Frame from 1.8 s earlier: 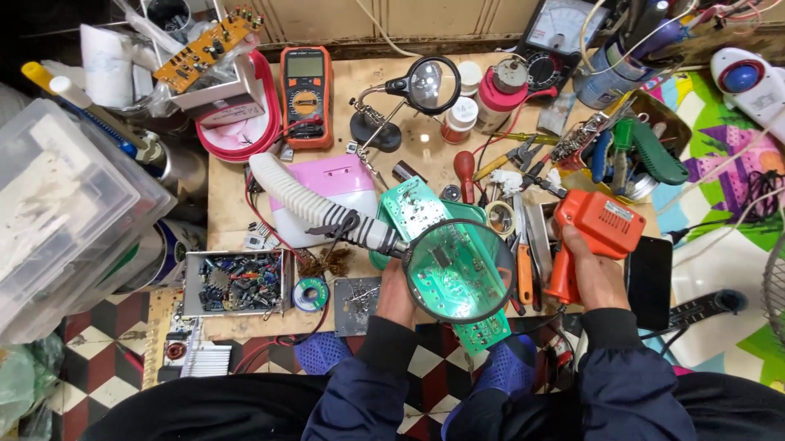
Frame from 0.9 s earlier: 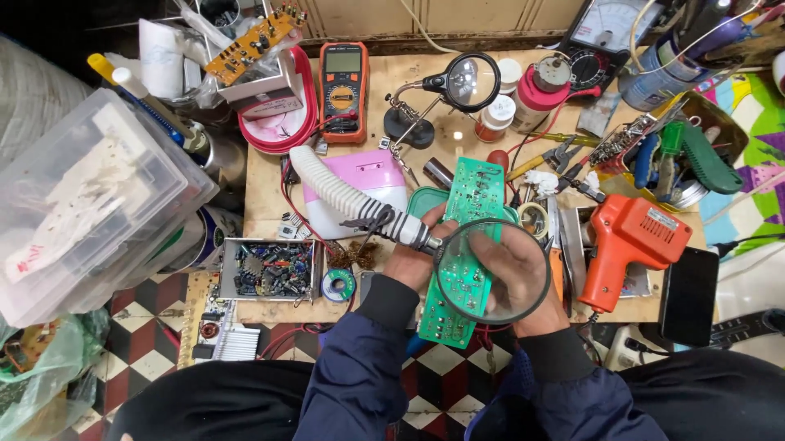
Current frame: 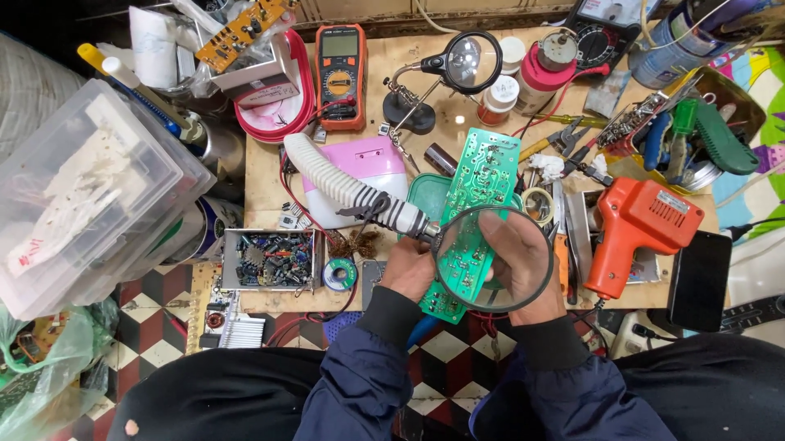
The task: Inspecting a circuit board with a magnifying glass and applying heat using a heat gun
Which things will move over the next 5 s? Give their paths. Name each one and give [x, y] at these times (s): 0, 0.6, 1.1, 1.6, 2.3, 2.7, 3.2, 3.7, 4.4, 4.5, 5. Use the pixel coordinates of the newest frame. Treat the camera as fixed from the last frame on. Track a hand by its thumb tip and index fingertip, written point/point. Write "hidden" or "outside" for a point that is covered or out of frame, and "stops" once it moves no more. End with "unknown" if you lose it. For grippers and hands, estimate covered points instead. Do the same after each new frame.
left hand: [456, 238]/[448, 242] [455, 240]/[446, 229] [457, 236]/[447, 218] stops
right hand: [486, 222]/[478, 219] [455, 227]/[469, 211] [447, 226]/[461, 217] [461, 233]/[473, 230] [463, 227]/[459, 221] [452, 231]/[468, 224] [453, 233]/[471, 226] [455, 231]/[470, 227] [457, 231]/[475, 227] [458, 231]/[474, 228] [448, 230]/[465, 225]

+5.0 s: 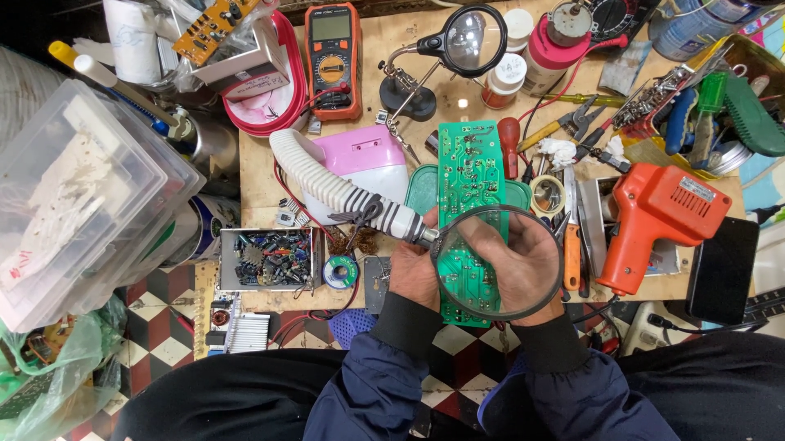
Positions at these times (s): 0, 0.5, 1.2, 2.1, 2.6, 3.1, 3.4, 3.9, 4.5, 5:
green circuit board: [471, 223] [471, 223] [470, 223] [474, 221] [471, 219] [474, 234] [468, 229] [462, 243] [480, 234] [477, 226]
orange heat gun: [664, 209] [664, 209] [664, 209] [664, 209] [664, 209] [686, 225] [772, 261] [763, 265] [761, 272] [605, 269]
left hand: [458, 234]/[444, 211] [454, 235]/[441, 211] [454, 235]/[442, 210] [454, 235]/[449, 218] [455, 230]/[450, 210] [454, 242]/[455, 218] [461, 240]/[458, 216] [443, 234]/[445, 227] [465, 241]/[458, 224] [462, 237]/[461, 211]
right hand: [449, 226]/[469, 219] [448, 227]/[467, 217] [456, 229]/[476, 217] [462, 227]/[483, 209] [561, 239]/[575, 214] [642, 239]/[626, 247] [665, 279]/[663, 266] [678, 277]/[679, 290] [663, 288]/[670, 276] [557, 299]/[555, 291]

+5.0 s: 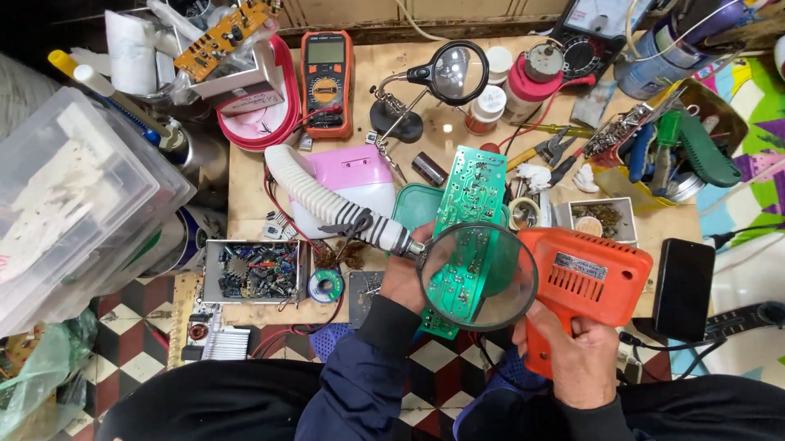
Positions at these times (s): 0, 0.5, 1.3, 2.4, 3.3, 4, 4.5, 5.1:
orange heat gun: [581, 279] [579, 278] [572, 279] [570, 277] [570, 277] [585, 277] [604, 271] [606, 269]
right hand: [537, 308]/[535, 302] [535, 311]/[531, 308] [531, 312]/[529, 303] [532, 312]/[528, 309] [532, 312]/[528, 309] [542, 308]/[535, 305] [561, 296]/[549, 294] [563, 296]/[558, 288]

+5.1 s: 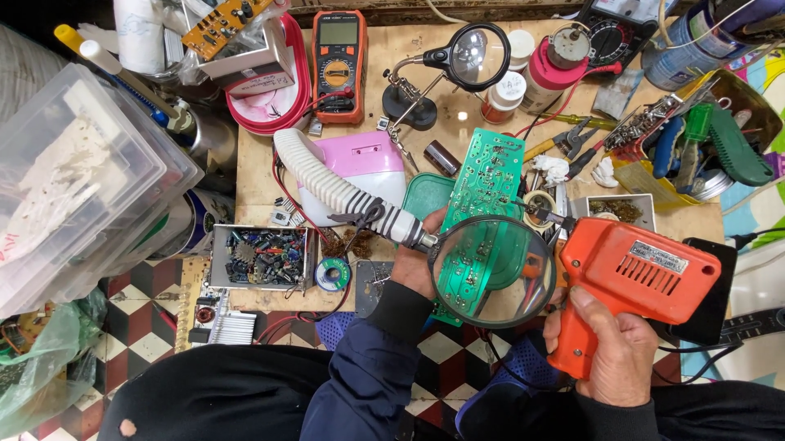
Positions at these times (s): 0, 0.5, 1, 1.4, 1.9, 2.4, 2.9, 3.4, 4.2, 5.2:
orange heat gun: [634, 272] [635, 271] [636, 271] [638, 273] [655, 283] [667, 294] [677, 295] [712, 288] [664, 263] [667, 264]
small helping-hands magnifier stand: [442, 81] [442, 81] [442, 81] [442, 81] [442, 81] [442, 81] [442, 81] [442, 81] [442, 81] [415, 85]
left hand: [462, 241]/[460, 210] [435, 234]/[448, 211] [445, 242]/[451, 215] [434, 232]/[447, 210] [448, 208]/[453, 199] [448, 209]/[453, 200] [421, 236]/[426, 196] [436, 274]/[428, 213] [444, 257]/[425, 231] [438, 269]/[440, 210]
right hand: [584, 298]/[578, 288] [585, 297]/[578, 287] [584, 296]/[577, 286] [585, 296]/[580, 283] [595, 304]/[584, 289] [603, 313]/[588, 294] [609, 312]/[595, 294] [655, 282]/[635, 280] [629, 273]/[645, 294] [434, 69]/[421, 50]

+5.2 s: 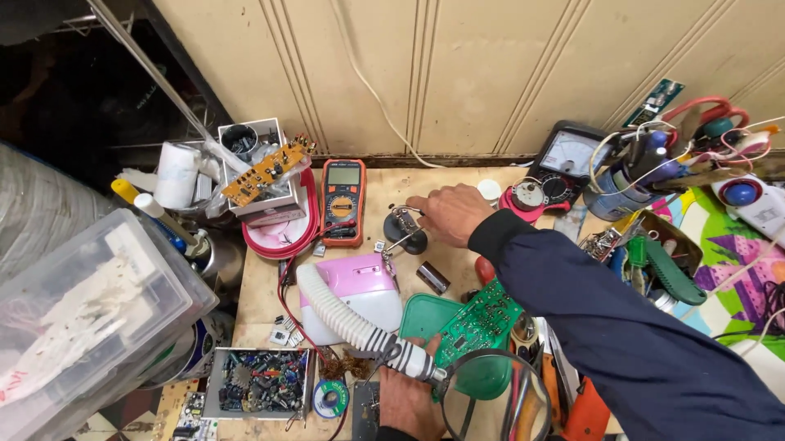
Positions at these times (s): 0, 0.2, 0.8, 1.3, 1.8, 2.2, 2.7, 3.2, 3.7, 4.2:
green circuit board: [471, 331] [471, 331] [471, 331] [472, 347] [456, 339] [463, 346] stops
small helping-hands magnifier stand: [411, 228] [431, 243] [465, 268] [476, 279] stops
left hand: [441, 396]/[439, 337] [449, 393]/[445, 338] [434, 392]/[447, 339] [438, 391]/[450, 343] [436, 396]/[435, 334] [425, 389]/[432, 330] [414, 389]/[433, 331] [414, 389]/[432, 328] [419, 395]/[432, 333] [422, 387]/[431, 332]
right hand: [428, 220]/[417, 205] [439, 233]/[435, 225] [476, 238]/[478, 222] [508, 330]/[515, 313] [477, 296]/[486, 293] [479, 301]/[490, 295] [483, 307]/[489, 306] [482, 296]/[481, 306] [480, 309]/[484, 306] [480, 311]/[484, 304]

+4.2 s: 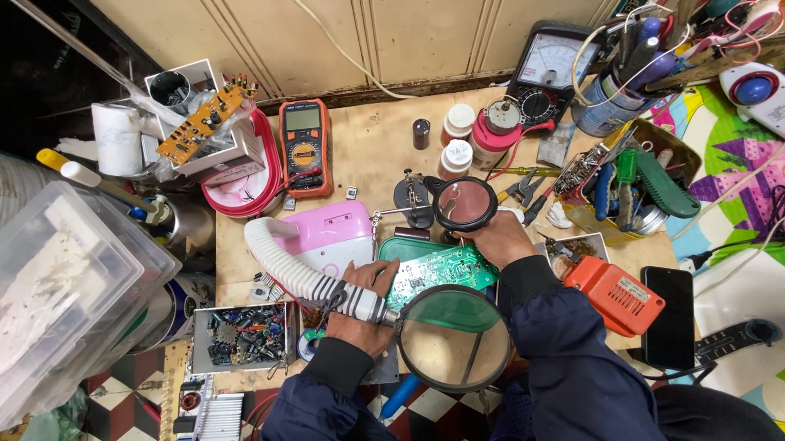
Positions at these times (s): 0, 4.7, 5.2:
green circuit board: [439, 277] [448, 265] [448, 298]
left hand: [397, 314]/[399, 260] [384, 245]/[367, 223] [364, 392]/[359, 352]
right hand: [455, 235]/[461, 228] [435, 413]/[430, 404] [522, 395]/[545, 320]

